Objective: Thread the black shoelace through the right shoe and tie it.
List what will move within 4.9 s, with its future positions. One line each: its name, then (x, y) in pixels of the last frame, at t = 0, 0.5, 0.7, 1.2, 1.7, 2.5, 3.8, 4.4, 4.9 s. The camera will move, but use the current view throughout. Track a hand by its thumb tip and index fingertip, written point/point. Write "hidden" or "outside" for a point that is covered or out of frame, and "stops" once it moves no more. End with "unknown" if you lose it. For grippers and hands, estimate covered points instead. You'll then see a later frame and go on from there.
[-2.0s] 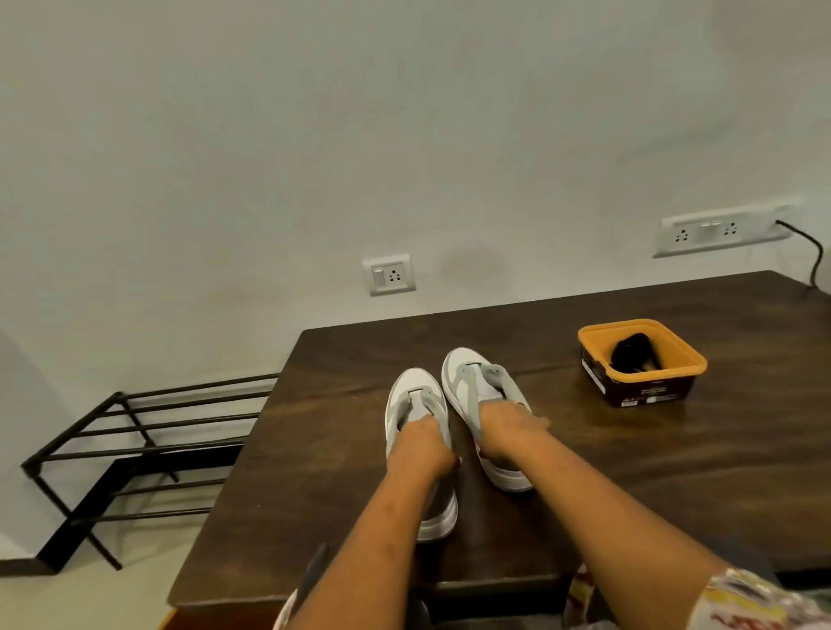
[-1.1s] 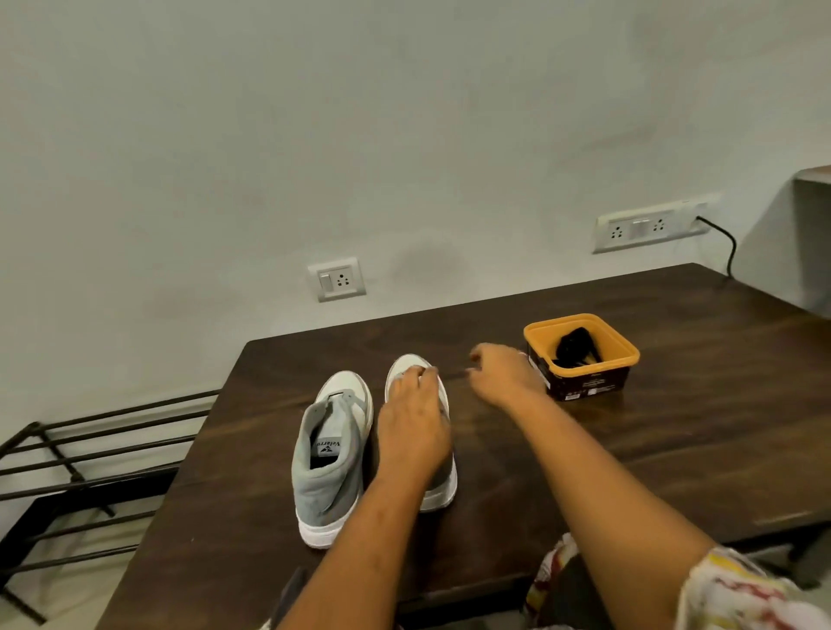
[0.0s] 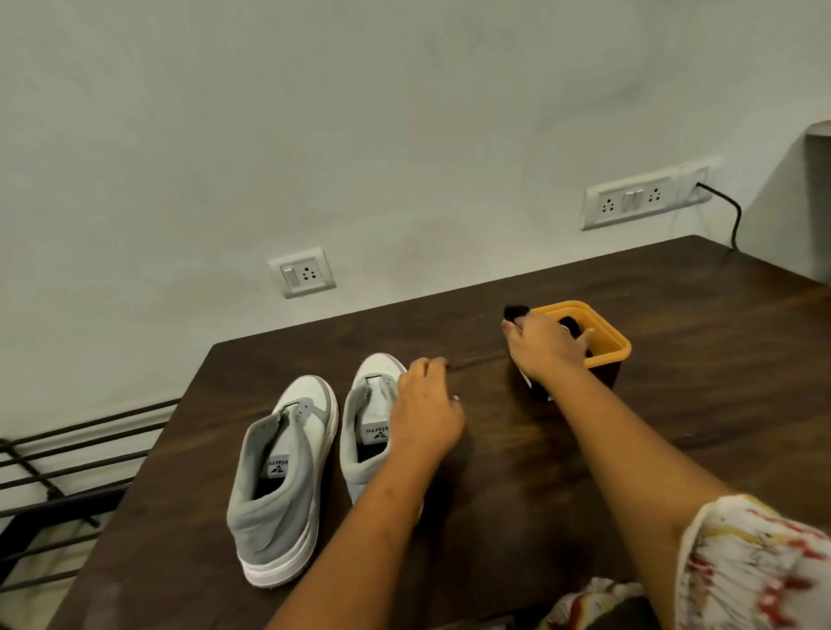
black shoelace: (517, 314) (379, 370) (383, 372) (315, 389) (378, 448) (406, 442) (427, 462) (434, 473) (449, 470)
left hand: (454, 389)/(444, 355) (409, 400)/(405, 361) (385, 386)/(393, 361) (311, 388)/(316, 367) (272, 403)/(288, 383) (397, 432)/(410, 361) (416, 401)/(412, 342) (406, 391)/(417, 378) (401, 434)/(374, 399)
right hand: (508, 320)/(514, 336) (401, 375)/(380, 363) (408, 386)/(393, 375) (366, 413)/(366, 392) (461, 333)/(455, 365) (383, 399)/(388, 369) (437, 389)/(397, 370) (407, 357)/(395, 385) (434, 360)/(413, 361)

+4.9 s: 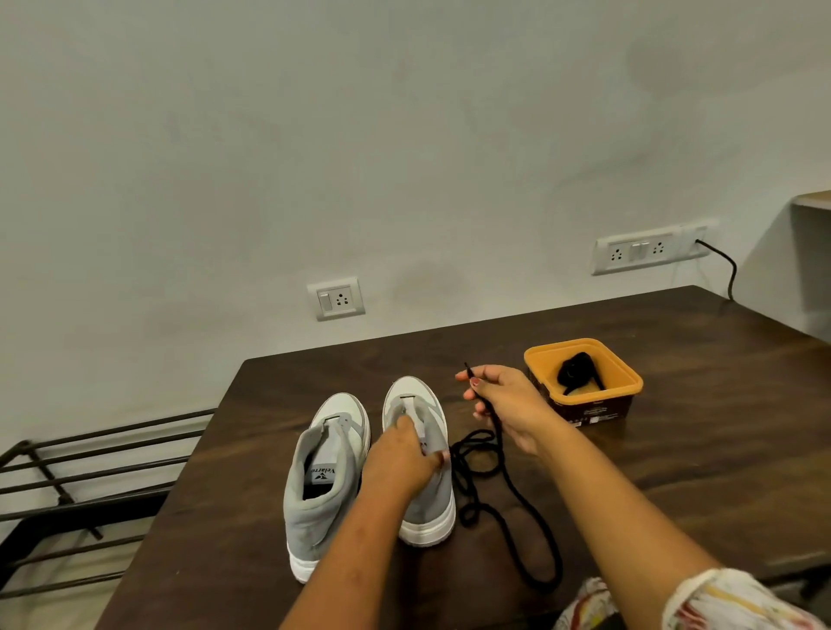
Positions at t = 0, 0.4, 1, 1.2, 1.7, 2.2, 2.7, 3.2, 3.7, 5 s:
grey and white sneaker: (419, 461) (414, 507) (404, 511) (403, 529) (408, 538) (414, 513) (414, 514) (414, 512) (415, 513) (360, 522)
black shoelace: (491, 478) (487, 490) (472, 501) (475, 509) (469, 512) (469, 494) (470, 497) (469, 494) (471, 494) (477, 466)
left hand: (440, 446)/(413, 414) (432, 468)/(415, 491) (416, 470)/(427, 456) (408, 491)/(422, 468) (418, 501)/(433, 483) (418, 459)/(438, 460) (422, 460)/(440, 456) (415, 453)/(428, 455) (411, 442)/(415, 443) (353, 446)/(353, 443)
right hand: (473, 381)/(456, 380) (460, 405)/(451, 405) (431, 423)/(428, 430) (434, 439)/(428, 447) (434, 452)/(429, 457) (446, 445)/(436, 454) (441, 438)/(430, 442) (434, 444)/(422, 447) (433, 439)/(408, 434) (373, 448)/(357, 441)

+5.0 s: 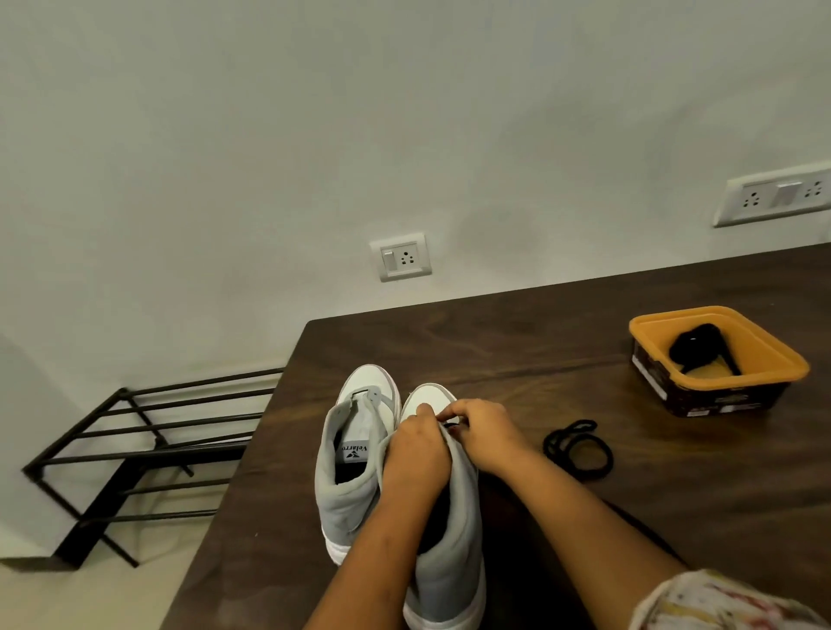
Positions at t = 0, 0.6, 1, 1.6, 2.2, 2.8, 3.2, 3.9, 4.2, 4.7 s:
grey and white sneaker: (441, 507) (381, 513) (381, 511) (375, 503) (381, 512) (403, 518) (413, 522) (411, 521) (406, 507) (409, 507)
black shoelace: (579, 457) (542, 457) (546, 459) (544, 457) (544, 459) (352, 453) (472, 476) (467, 478) (376, 413) (331, 423)
left hand: (431, 422)/(430, 418) (376, 424)/(381, 410) (381, 455)/(378, 434) (361, 441)/(371, 444) (358, 433)/(368, 441) (123, 462)/(127, 461) (386, 441)/(385, 432) (367, 426)/(371, 421) (343, 408)/(357, 411) (242, 400)/(250, 401)
right hand: (453, 426)/(435, 416) (385, 428)/(365, 423) (377, 423)/(362, 425) (391, 442)/(377, 446) (391, 443)/(375, 446) (406, 448)/(382, 450) (405, 447)/(384, 451) (404, 440)/(384, 442) (402, 423)/(381, 423) (433, 419)/(417, 425)

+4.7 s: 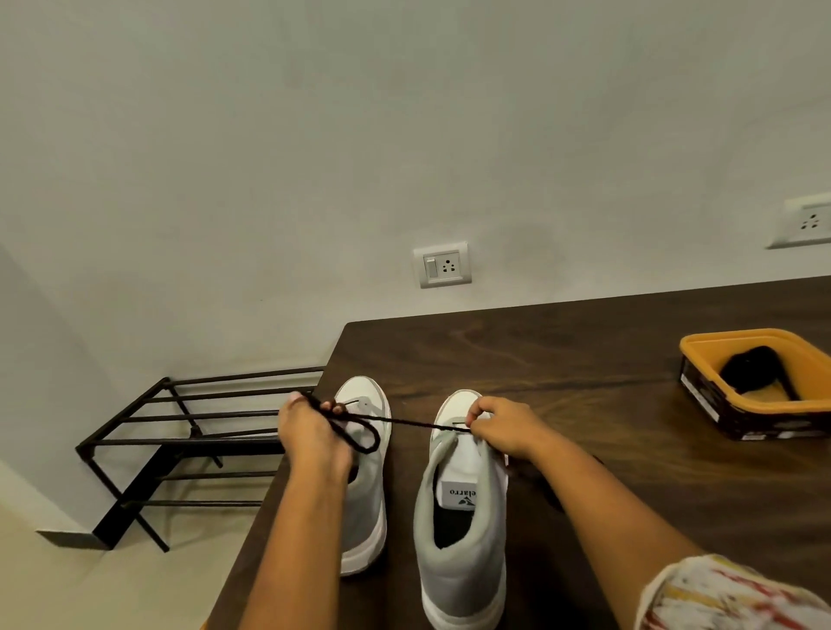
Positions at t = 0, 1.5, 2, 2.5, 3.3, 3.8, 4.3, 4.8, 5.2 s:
black shoelace: (383, 422) (519, 455) (569, 453) (569, 458) (521, 447) (531, 464) (482, 424) (418, 395) (488, 431)
left hand: (301, 394)/(311, 396) (455, 401)/(452, 374) (423, 435)/(437, 434) (416, 446)/(435, 438) (466, 420)/(468, 393) (455, 441)/(478, 427) (438, 420)/(454, 405) (347, 361)/(338, 351) (426, 371)/(421, 358)
right hand: (481, 425)/(466, 429) (445, 390)/(436, 390) (457, 416)/(455, 416) (450, 423)/(446, 425) (489, 366)/(475, 359) (520, 461)/(500, 443) (486, 439)/(460, 430) (451, 440)/(453, 434) (527, 389)/(512, 392)

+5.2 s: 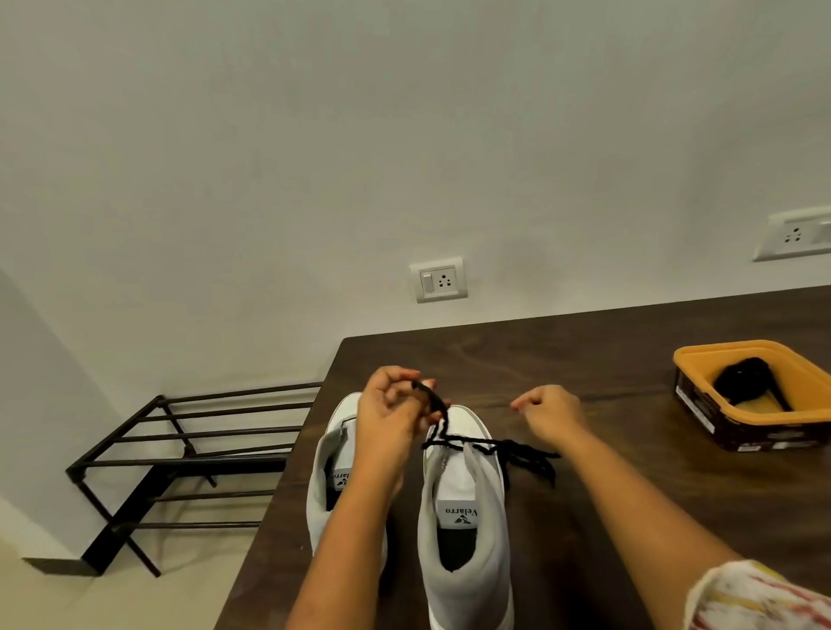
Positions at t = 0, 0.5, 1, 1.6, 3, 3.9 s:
black shoelace: (487, 447) (509, 459) (495, 482) (485, 482) (458, 474) (447, 436)
left hand: (425, 388)/(420, 376) (423, 443)/(440, 412) (433, 466)/(443, 467) (424, 470)/(441, 459) (380, 394)/(394, 394) (385, 393)/(388, 388)
right hand: (525, 404)/(510, 407) (513, 386)/(493, 378) (457, 442)/(439, 446) (446, 444)/(452, 424) (463, 453)/(444, 448) (470, 447)/(448, 438)

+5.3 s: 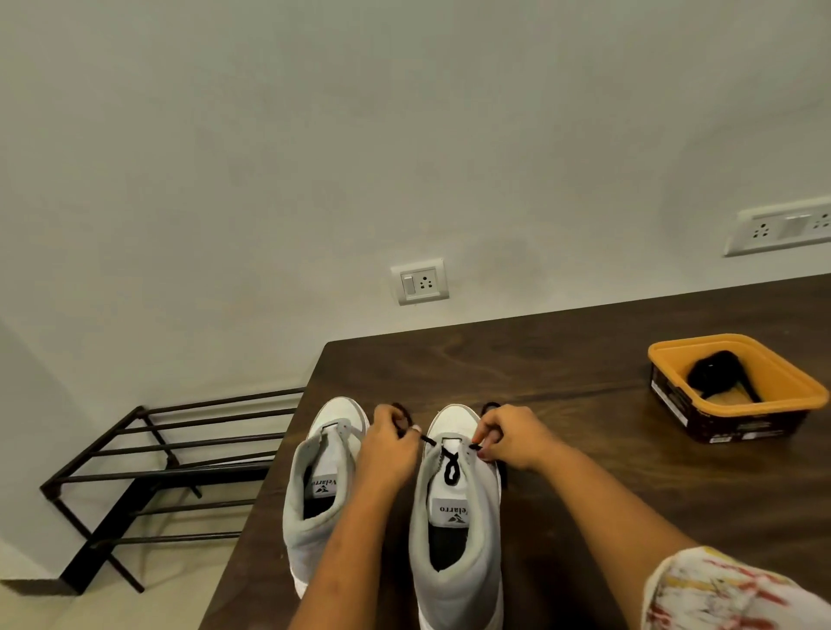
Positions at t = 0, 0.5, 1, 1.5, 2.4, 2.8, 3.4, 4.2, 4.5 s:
black shoelace: (449, 459) (493, 427) (500, 431) (485, 416) (455, 442) (520, 459) (466, 432) (494, 464) (496, 455)
left hand: (413, 422)/(405, 418) (430, 439)/(438, 436) (412, 435)/(415, 444) (385, 409)/(389, 394) (433, 401)/(440, 409) (480, 485)/(512, 478) (409, 364)/(444, 369) (431, 436)/(457, 442) (472, 451)/(496, 474)
right hand: (486, 456)/(473, 447) (531, 389)/(521, 390) (539, 392)/(538, 403) (502, 347)/(495, 346) (449, 391)/(423, 375) (523, 399)/(533, 409) (457, 399)/(430, 397) (455, 371)/(446, 384) (439, 394)/(421, 395)

